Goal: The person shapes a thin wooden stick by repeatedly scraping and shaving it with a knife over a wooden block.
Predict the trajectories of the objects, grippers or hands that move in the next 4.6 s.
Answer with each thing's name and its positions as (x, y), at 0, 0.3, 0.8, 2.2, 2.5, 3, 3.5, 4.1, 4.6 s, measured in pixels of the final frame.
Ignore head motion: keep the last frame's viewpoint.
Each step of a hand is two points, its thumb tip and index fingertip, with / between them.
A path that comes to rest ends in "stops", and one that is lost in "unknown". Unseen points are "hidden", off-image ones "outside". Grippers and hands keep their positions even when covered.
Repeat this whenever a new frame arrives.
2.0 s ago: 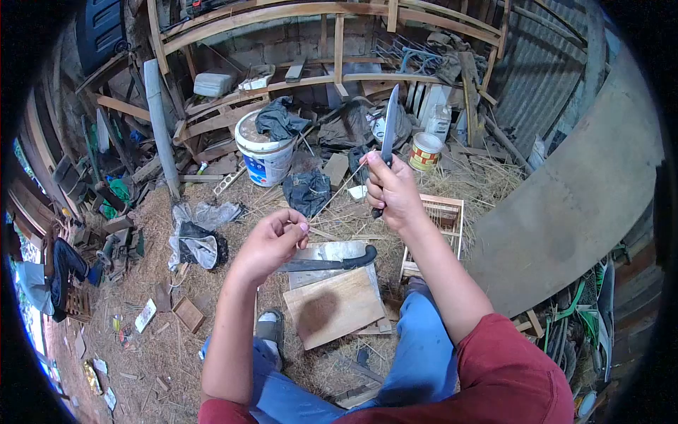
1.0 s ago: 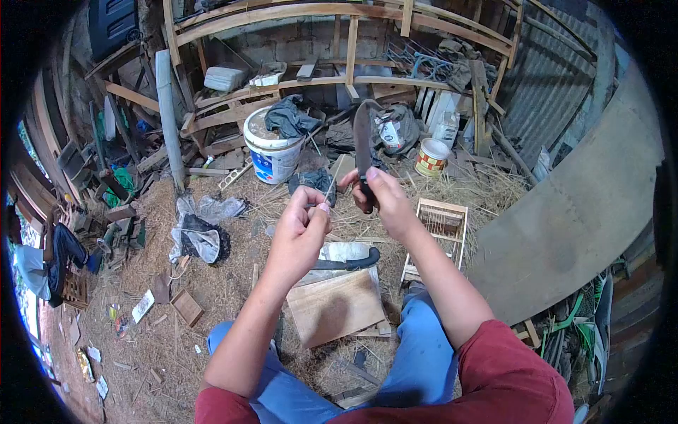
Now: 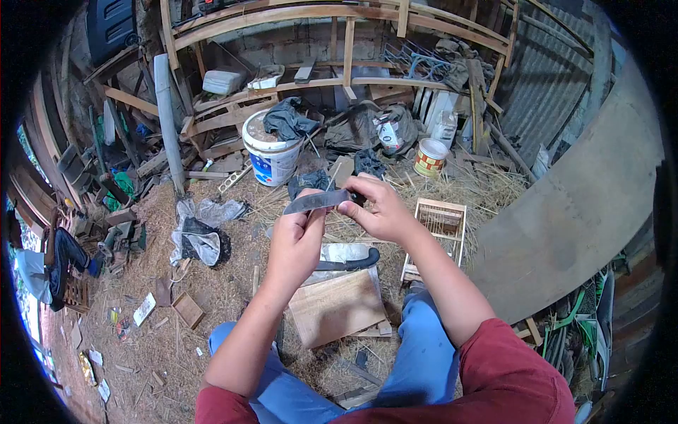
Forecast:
small knife with black handle: (333, 198) (342, 172) (335, 198) (335, 206) (337, 207) (339, 206) (364, 164) (384, 158) (334, 199)
thin wooden stick: (318, 215) (323, 215) (324, 214) (322, 217) (325, 220) (327, 222) (327, 218) (335, 217) (330, 218)
left hand: (324, 207)/(330, 206) (328, 211)/(334, 212) (329, 209)/(337, 213) (329, 218)/(334, 213) (338, 219)/(339, 213) (342, 218)/(340, 215) (324, 213)/(328, 221) (335, 221)/(332, 216) (332, 216)/(335, 216)
right hand: (338, 209)/(346, 197) (349, 195)/(358, 187) (343, 204)/(352, 193) (341, 214)/(353, 201) (343, 215)/(357, 202) (345, 216)/(360, 198) (366, 170)/(362, 186) (360, 178)/(357, 183) (345, 206)/(353, 203)

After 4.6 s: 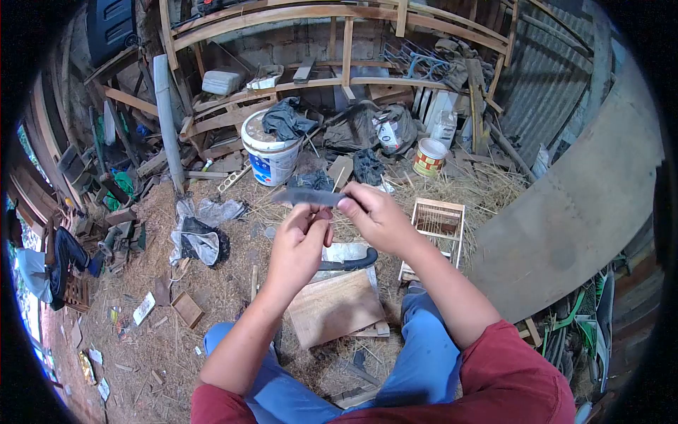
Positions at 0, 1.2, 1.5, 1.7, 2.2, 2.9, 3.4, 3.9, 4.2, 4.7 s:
small knife with black handle: (327, 198) (356, 180) (323, 209) (323, 211) (327, 210) (336, 182) (335, 205) (337, 206) (340, 205) (364, 175)
thin wooden stick: (323, 217) (315, 221) (310, 222) (313, 227) (315, 221) (312, 220) (316, 223) (317, 221) (320, 221) (323, 221)
left hand: (326, 215)/(328, 216) (316, 219)/(322, 221) (311, 222)/(314, 220) (316, 224)/(320, 222) (321, 225)/(321, 224) (316, 212)/(318, 212) (320, 218)/(322, 218) (325, 219)/(326, 233) (327, 218)/(326, 226) (323, 212)/(328, 227)
right hand: (339, 205)/(347, 203) (353, 186)/(349, 204) (335, 212)/(343, 214) (334, 216)/(344, 212) (338, 219)/(352, 206) (348, 194)/(354, 200) (347, 213)/(358, 207) (347, 216)/(360, 205) (350, 215)/(365, 204) (370, 191)/(378, 195)

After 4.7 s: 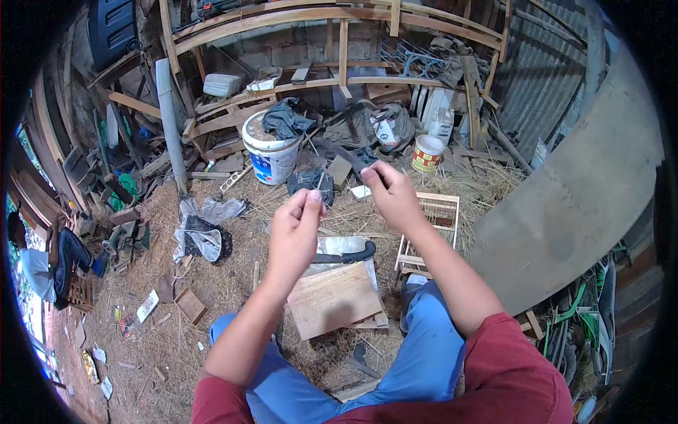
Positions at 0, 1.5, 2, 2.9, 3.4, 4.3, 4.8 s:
small knife with black handle: (354, 162) (338, 198) (373, 164) (342, 198) (350, 170) (352, 212) (389, 208)
thin wooden stick: (316, 204) (322, 223) (317, 240) (313, 250) (267, 194) (314, 221) (337, 234)
left hand: (315, 195)/(320, 209) (330, 210)/(332, 219) (330, 209)/(337, 221) (327, 208)/(328, 216) (255, 178)/(258, 178) (273, 200)/(269, 182) (311, 252)/(308, 252)
right hand: (360, 177)/(369, 181) (344, 206)/(358, 198) (366, 174)/(371, 182) (347, 205)/(361, 198) (358, 173)/(355, 200) (342, 232)/(345, 229) (380, 221)/(391, 204)

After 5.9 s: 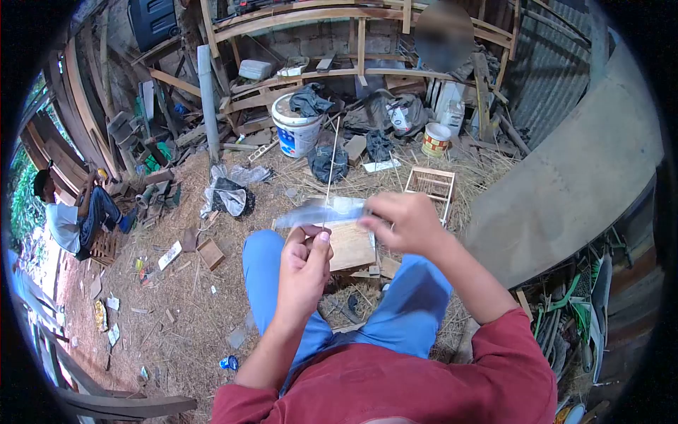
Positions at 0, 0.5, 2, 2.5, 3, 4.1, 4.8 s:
small knife with black handle: (341, 211) (366, 172) (316, 264) (319, 265) (324, 262) (320, 265) (324, 261)
thin wooden stick: (332, 173) (309, 192) (316, 247) stops
left hand: (325, 232)/(325, 234) (305, 229)/(308, 233) (299, 259)/(295, 261) stops
right hand: (363, 222)/(373, 213) (363, 173)/(366, 184) (319, 270)/(328, 275) (322, 272)/(329, 277) (326, 270)/(333, 276) stops

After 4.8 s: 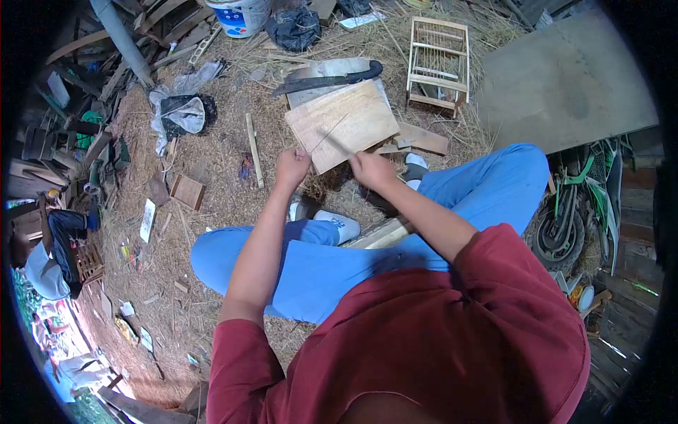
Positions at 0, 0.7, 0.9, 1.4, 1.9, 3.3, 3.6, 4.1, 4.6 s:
small knife with black handle: (341, 146) (330, 160) (336, 154) (329, 160) (342, 148) (360, 144) (346, 149) (358, 141) (352, 141)
right hand: (351, 158)/(360, 164) (341, 167)/(352, 172) (346, 162)/(357, 167) (340, 168)/(351, 171) (349, 158)/(360, 163) (367, 149)/(374, 156) (350, 161)/(361, 166) (363, 150)/(372, 158) (358, 149)/(368, 158)

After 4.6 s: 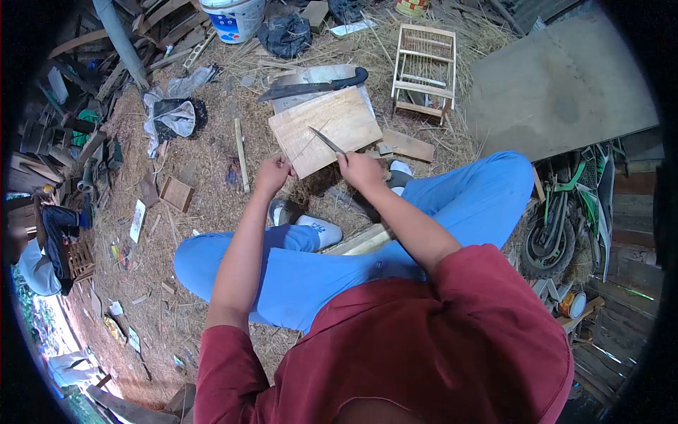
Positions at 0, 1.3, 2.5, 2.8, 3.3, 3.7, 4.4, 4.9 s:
small knife with black handle: (333, 146) (317, 166) (313, 168) (317, 162) (344, 140) (326, 157) (342, 142) (338, 143)
right hand: (338, 155)/(349, 164) (327, 174)/(341, 178) (321, 176)/(334, 180) (327, 169)/(341, 175) (344, 156)/(355, 164) (336, 161)/(347, 169) (340, 158)/(351, 165) (339, 158)/(350, 165)

